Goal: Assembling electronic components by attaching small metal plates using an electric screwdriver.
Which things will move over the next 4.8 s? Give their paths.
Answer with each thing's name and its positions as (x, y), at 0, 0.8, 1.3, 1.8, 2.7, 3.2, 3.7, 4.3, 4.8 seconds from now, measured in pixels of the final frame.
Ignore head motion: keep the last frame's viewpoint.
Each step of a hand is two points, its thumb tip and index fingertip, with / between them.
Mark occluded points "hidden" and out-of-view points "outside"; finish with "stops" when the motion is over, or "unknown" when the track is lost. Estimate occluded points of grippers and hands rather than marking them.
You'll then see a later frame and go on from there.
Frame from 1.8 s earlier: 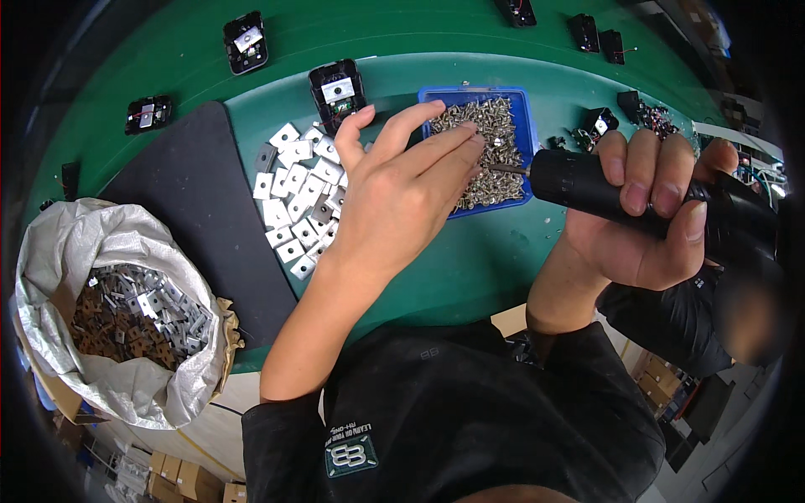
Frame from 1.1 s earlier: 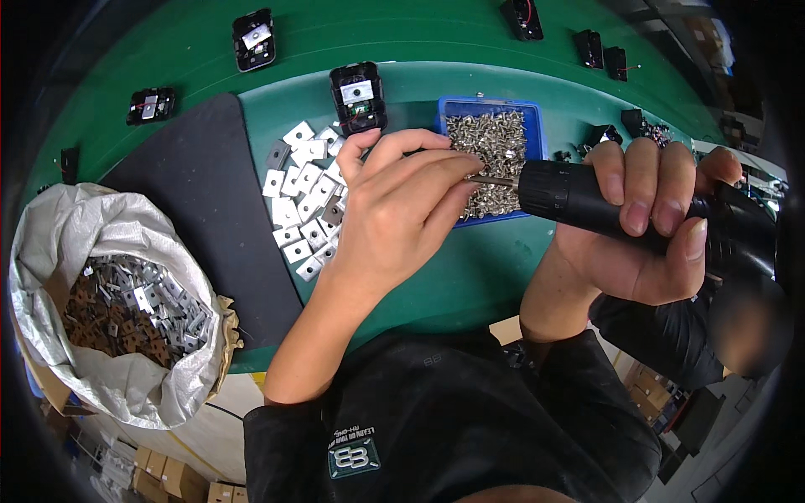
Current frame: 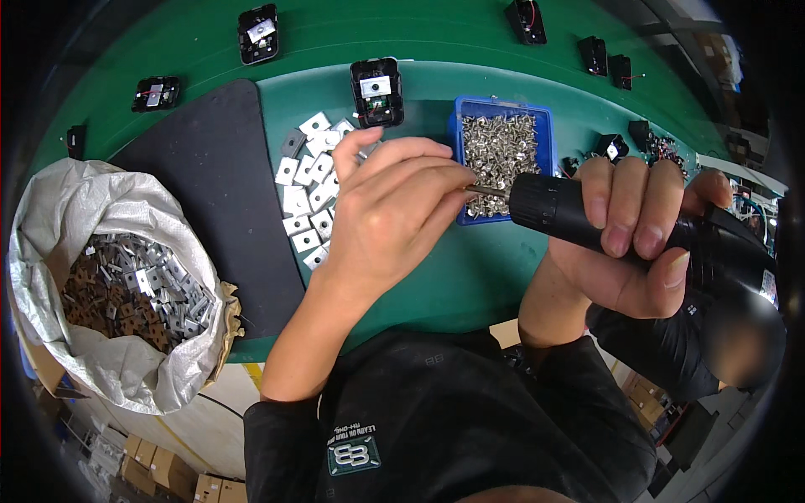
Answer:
black electric screwdriver: (642, 229) (637, 237) (627, 244) (630, 250) (619, 233) (584, 102) (536, 58) (525, 63) (452, 60)
black plastic housing: (376, 92) (376, 92) (376, 92) (376, 92) (376, 92) (391, 100) (399, 102) stops
left hand: (457, 192)/(462, 178) (465, 196)/(471, 180) (475, 215)/(480, 195) (467, 219)/(468, 193) (460, 218)/(472, 169) (389, 140)/(390, 52) (402, 138)/(398, 60) stops
right hand: (673, 287)/(731, 191) (682, 306)/(736, 213) (664, 331)/(728, 232) (668, 335)/(731, 242) (660, 325)/(726, 210) (662, 135)/(700, 36) (533, 30)/outside (511, 44)/outside (435, 67)/outside

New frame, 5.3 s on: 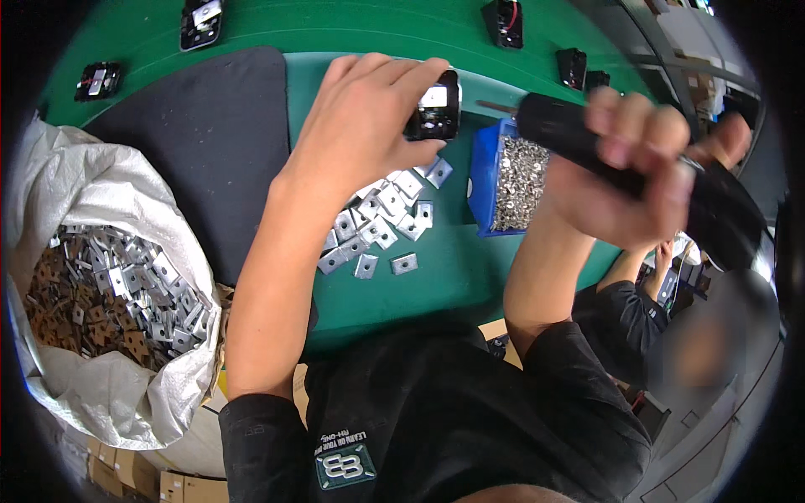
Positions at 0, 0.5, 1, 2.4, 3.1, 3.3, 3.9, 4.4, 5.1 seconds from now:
black electric screwdriver: (642, 163) (652, 195) (651, 194) (674, 221) (661, 226) (660, 232) (667, 254) (664, 255) (660, 257)
black plastic housing: (435, 106) (370, 10) (255, 9) stops
black plastic housing: (503, 21) (503, 21) (503, 21) (470, 12) (431, 115) (437, 113) stops
small metal plate: hidden (351, 132) (353, 132) (460, 6) (427, 107) stops
left hand: (426, 136)/(448, 62) (376, 38)/outside (352, 148)/(346, 122) (461, 4)/outside (424, 100)/(420, 80) (426, 100)/(427, 75) (513, 206)/(522, 190) (509, 204)/(528, 184) (504, 210)/(525, 193)
right hand: (668, 181)/(732, 121) (645, 175)/(683, 136) (642, 176)/(674, 133) (664, 226)/(689, 161) (672, 235)/(708, 180) (676, 240)/(707, 179) (688, 283)/(723, 237) (692, 298)/(728, 251) (694, 311)/(732, 251)

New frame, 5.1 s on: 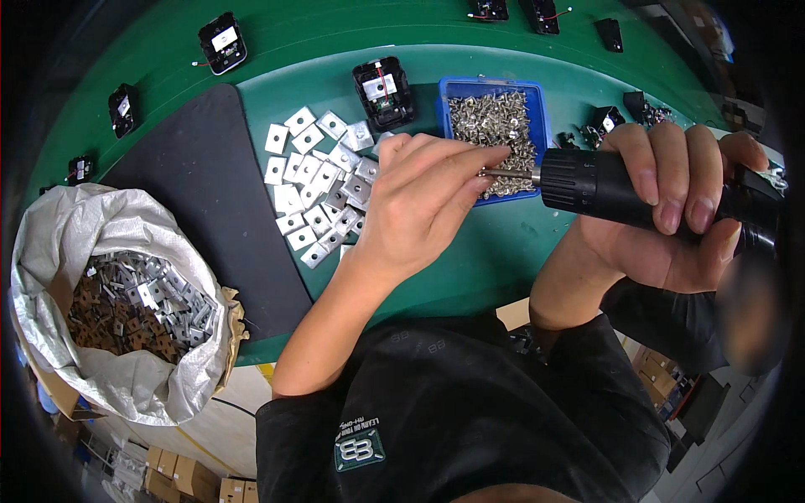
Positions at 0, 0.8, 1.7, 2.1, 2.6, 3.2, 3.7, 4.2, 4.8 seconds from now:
black electric screwdriver: (660, 195) (607, 89) (542, 55) (496, 55) (618, 67) (661, 116) (600, 57) (636, 41) (707, 80)
black plastic housing: (384, 93) (384, 93) (393, 96) (390, 99) (384, 84) (323, 62) (319, 14) (293, 9) (293, 9)
small metal plate: (380, 87) (380, 87) (395, 88) (391, 91) (381, 78) (320, 56) (319, 10) (291, 9) (291, 9)
left hand: (473, 178)/(491, 154) (382, 139)/(343, 38) (396, 138)/(379, 64) (399, 139)/(382, 62) (395, 122)/(371, 52) (341, 96)/(295, 33) (318, 51)/outside (274, 151)/(257, 115) (254, 141)/(242, 135)
right hand: (725, 269)/(760, 165) (655, 83)/(677, 25) (520, 30)/outside (464, 46)/outside (548, 35)/outside (611, 94)/(645, 45) (534, 51)/outside (608, 20)/outside (697, 70)/(682, 25)

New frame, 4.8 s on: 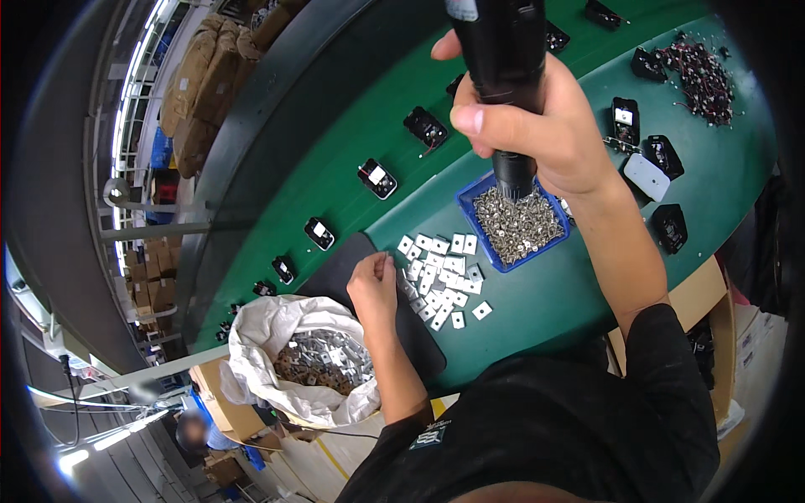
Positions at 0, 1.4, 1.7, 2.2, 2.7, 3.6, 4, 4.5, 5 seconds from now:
black electric screwdriver: (506, 75) (505, 87) (500, 116) (503, 140) (499, 146) (509, 96) (474, 98) (462, 177) (430, 179)
black plastic housing: (425, 127) (424, 187) (442, 212) (429, 205) (429, 205) (429, 205) (429, 205) (429, 205) (449, 208)
small metal plate: (387, 258) (421, 178) (439, 204) (434, 206) (429, 207) (429, 207) (429, 207) (429, 207) (444, 204)
left hand: (388, 259)/(380, 257) (421, 181)/(412, 166) (441, 207)/(431, 188) (502, 234)/(485, 208) (503, 223)/(496, 214) (476, 229)/(468, 222) (474, 226)/(468, 222) (461, 253)/(407, 194) (465, 235)/(427, 188)
right hand: (453, 123)/(452, 71) (468, 111)/(454, 73) (507, 94)/(474, 82) (528, 129)/(456, 41) (532, 129)/(457, 47) (446, 189)/(426, 101) (420, 209)/(395, 124) (473, 182)/(430, 96) (419, 185)/(414, 120)

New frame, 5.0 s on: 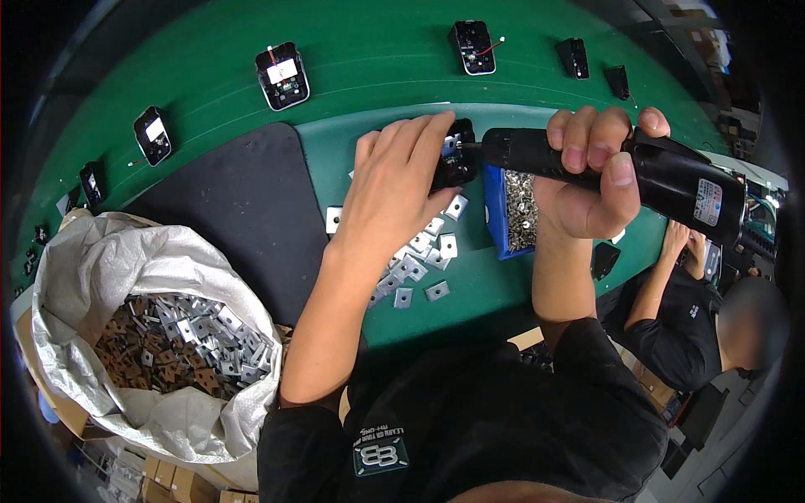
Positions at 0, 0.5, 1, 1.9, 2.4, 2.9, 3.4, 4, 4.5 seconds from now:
black electric screwdriver: (619, 166) (613, 164) (607, 161) (592, 165) (666, 206) (646, 174) (668, 211) (674, 210) (682, 201)
black plastic housing: (454, 153) (454, 152) (454, 153) (446, 155) (467, 151) (403, 84) stops
black plastic housing: (473, 47) (473, 47) (473, 47) (473, 47) (473, 47) (473, 47) (473, 47) (473, 47) (361, 51)
small metal plate: (450, 146) (450, 142) (451, 144) (448, 142) (453, 136) (312, 78) stops
small metal plate: hidden hidden hidden hidden hidden (354, 172) (361, 174) (408, 43) (387, 42)
left hand: (447, 192)/(448, 116) (449, 189)/(449, 114) (448, 192)/(451, 119) (446, 188)/(452, 118) (450, 173)/(450, 101) (377, 110)/(356, 40) (363, 183)/(349, 169) (399, 45)/(385, 34) (389, 44)/(376, 27)

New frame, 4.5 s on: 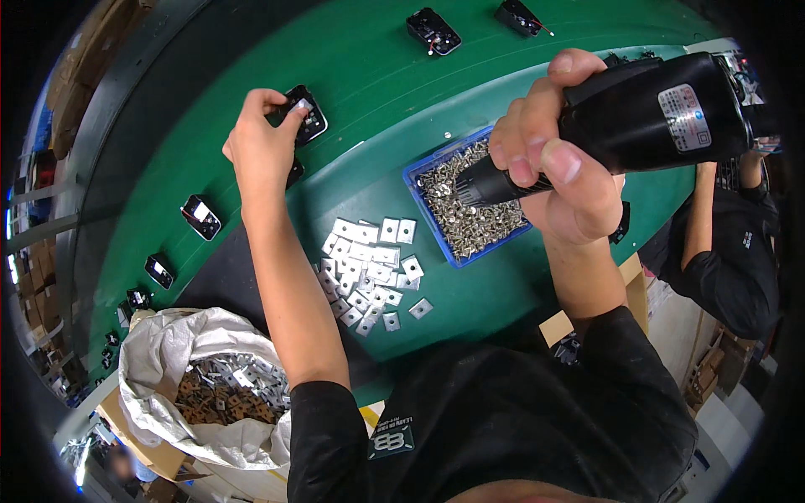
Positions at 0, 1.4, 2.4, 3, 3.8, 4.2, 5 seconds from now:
black electric screwdriver: (597, 132) (591, 205) (524, 183) (443, 130) (428, 147) (415, 155) (387, 174)
black plastic housing: (299, 116) (360, 202) (360, 202) (365, 196) (363, 197) stops
small metal plate: (303, 107) (364, 193) (364, 193) (370, 184) stops
left hand: (300, 111)/(285, 102) (443, 233)/(436, 220) (401, 231)/(364, 172) (394, 217)/(359, 159) stops
right hand: (551, 159)/(540, 48) (670, 230)/(661, 102) (603, 214)/(593, 96) (446, 132)/(417, 39) (433, 148)/(423, 71) (415, 166)/(409, 86) (401, 214)/(382, 154)

